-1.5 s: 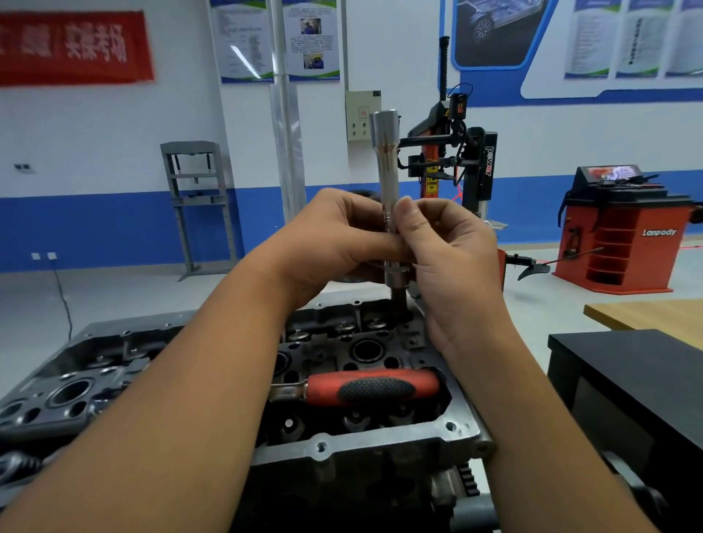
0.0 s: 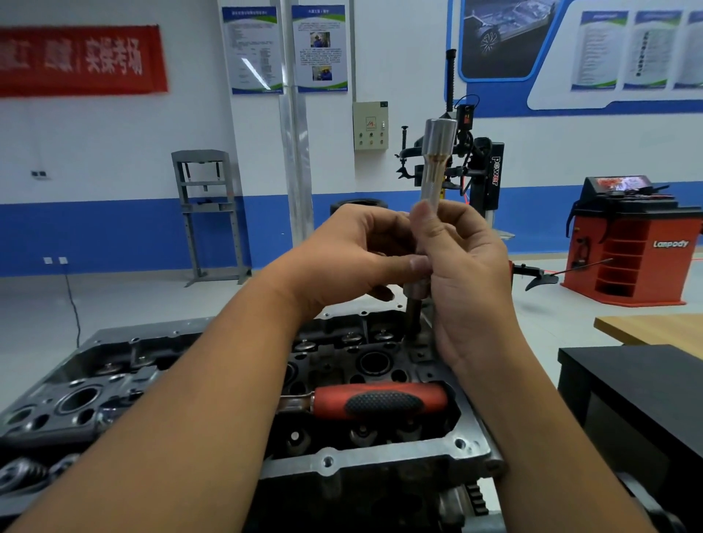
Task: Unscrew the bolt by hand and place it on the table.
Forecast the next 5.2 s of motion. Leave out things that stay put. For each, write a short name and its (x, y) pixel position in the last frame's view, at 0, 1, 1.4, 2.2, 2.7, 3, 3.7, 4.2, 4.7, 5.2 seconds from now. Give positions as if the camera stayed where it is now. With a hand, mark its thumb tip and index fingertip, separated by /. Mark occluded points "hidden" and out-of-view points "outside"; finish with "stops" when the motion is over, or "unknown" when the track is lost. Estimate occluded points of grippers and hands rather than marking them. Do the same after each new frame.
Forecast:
left hand: (421, 264)/(422, 251) (419, 244)/(420, 245) (422, 254)/(417, 253) (419, 253)/(422, 260) (422, 268)/(413, 257) (407, 255)/(420, 260) (421, 262)/(414, 253) (416, 244)/(423, 251) (412, 249)/(419, 259) (417, 250)/(427, 256)

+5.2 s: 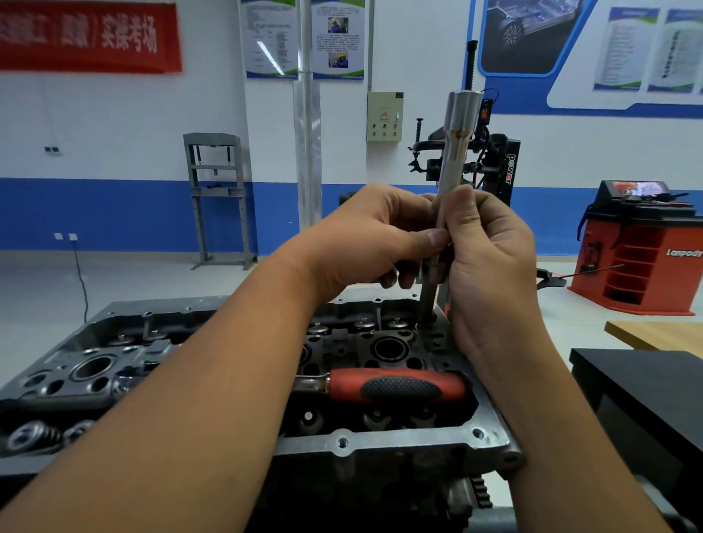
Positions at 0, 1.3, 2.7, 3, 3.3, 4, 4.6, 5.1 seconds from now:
left hand: (438, 238)/(449, 245) (440, 255)/(440, 242) (437, 260)/(437, 256) (442, 267)/(430, 254) (431, 258)/(442, 255) (439, 250)/(446, 244) (438, 242)/(452, 232) (442, 244)/(456, 239)
right hand: (458, 185)/(427, 211) (432, 199)/(432, 211) (441, 191)/(424, 209) (431, 194)/(430, 211) (441, 196)/(427, 212) (428, 198)/(432, 211) (446, 195)/(431, 210) (453, 188)/(430, 211)

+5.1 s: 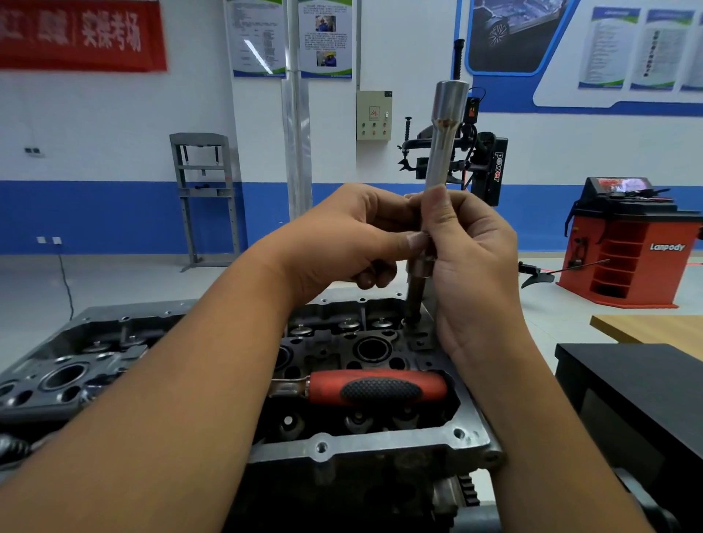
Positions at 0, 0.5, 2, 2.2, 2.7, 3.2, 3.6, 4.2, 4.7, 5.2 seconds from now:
left hand: (424, 242)/(438, 237) (418, 243)/(428, 237) (426, 254)/(420, 243) (427, 250)/(430, 253) (421, 248)/(421, 239) (421, 247)/(420, 234) (425, 246)/(426, 230) (418, 260)/(414, 247) (423, 250)/(424, 240) (419, 244)/(428, 238)
right hand: (433, 185)/(411, 209) (428, 184)/(413, 206) (432, 184)/(418, 209) (433, 182)/(417, 212) (421, 199)/(409, 206) (408, 197)/(405, 206) (420, 190)/(408, 205) (403, 197)/(413, 217) (416, 190)/(419, 212) (421, 189)/(413, 218)

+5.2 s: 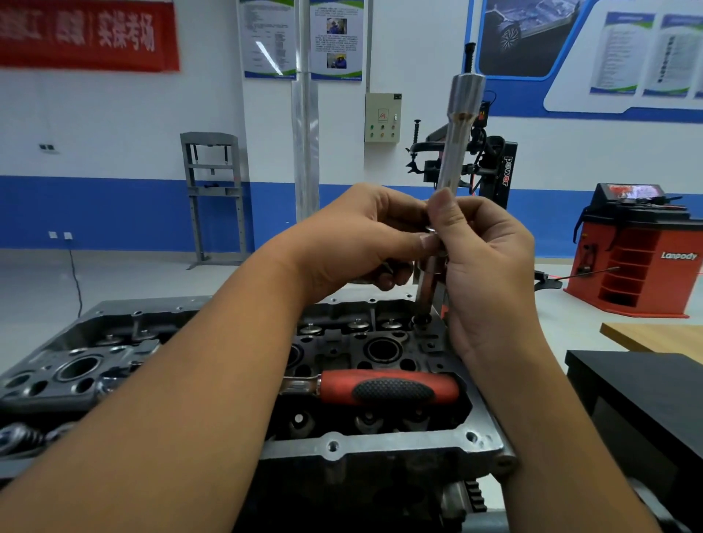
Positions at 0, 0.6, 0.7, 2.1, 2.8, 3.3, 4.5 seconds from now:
left hand: (431, 245)/(441, 239) (433, 246)/(434, 243) (436, 254)/(426, 242) (431, 243)/(440, 237) (435, 245)/(434, 239) (433, 245)/(436, 241) (445, 266)/(431, 246)
right hand: (436, 190)/(427, 219) (442, 189)/(425, 213) (430, 190)/(430, 211) (446, 185)/(426, 209) (443, 186)/(434, 208) (447, 190)/(428, 205) (441, 186)/(437, 217)

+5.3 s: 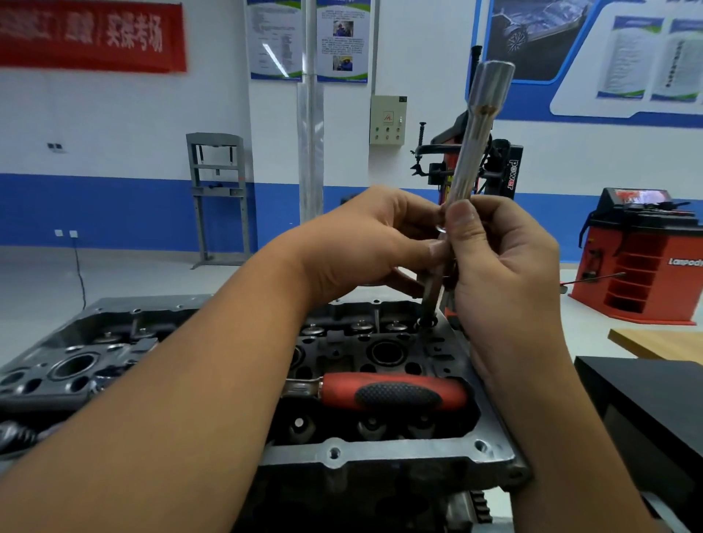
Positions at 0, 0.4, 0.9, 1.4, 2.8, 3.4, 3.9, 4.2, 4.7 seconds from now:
silver socket extension bar with bit: (460, 192) (451, 193) (454, 194) (441, 197) (457, 195) stops
left hand: (444, 252)/(459, 246) (433, 263)/(438, 251) (450, 269)/(444, 241) (444, 265)/(452, 244) (435, 261)/(452, 235) (441, 255)/(467, 225) (435, 265)/(465, 222) (444, 256)/(447, 223) (445, 241)/(451, 219)
right hand: (456, 201)/(440, 211) (434, 216)/(446, 233) (447, 210)/(441, 237) (440, 214)/(429, 239) (435, 210)/(439, 234) (461, 206)/(434, 234) (432, 211)/(427, 238) (435, 209)/(437, 236) (450, 205)/(438, 234)

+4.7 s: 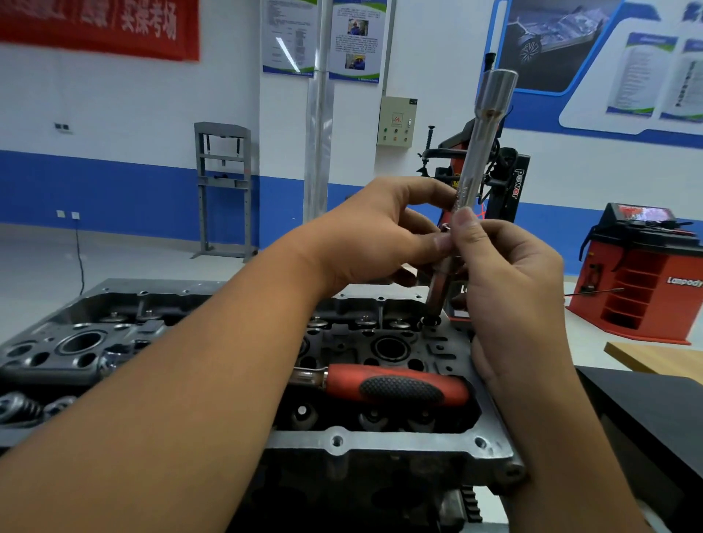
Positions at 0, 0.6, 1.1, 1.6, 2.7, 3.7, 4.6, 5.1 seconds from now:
silver socket extension bar with bit: (466, 194) (463, 195) (455, 193) (450, 195) stops
left hand: (455, 242)/(461, 221) (443, 208)/(460, 223) (444, 196)/(452, 211) (444, 206)/(449, 206) (448, 209)/(455, 200) (433, 193)/(453, 190) (438, 191)/(451, 189) (449, 197)/(450, 189)
right hand: (462, 206)/(448, 235) (462, 209)/(443, 230) (443, 219)/(428, 234) (416, 241)/(426, 237) (412, 249)/(430, 235) (437, 230)/(417, 235) (432, 228)/(426, 227) (435, 232)/(432, 233)

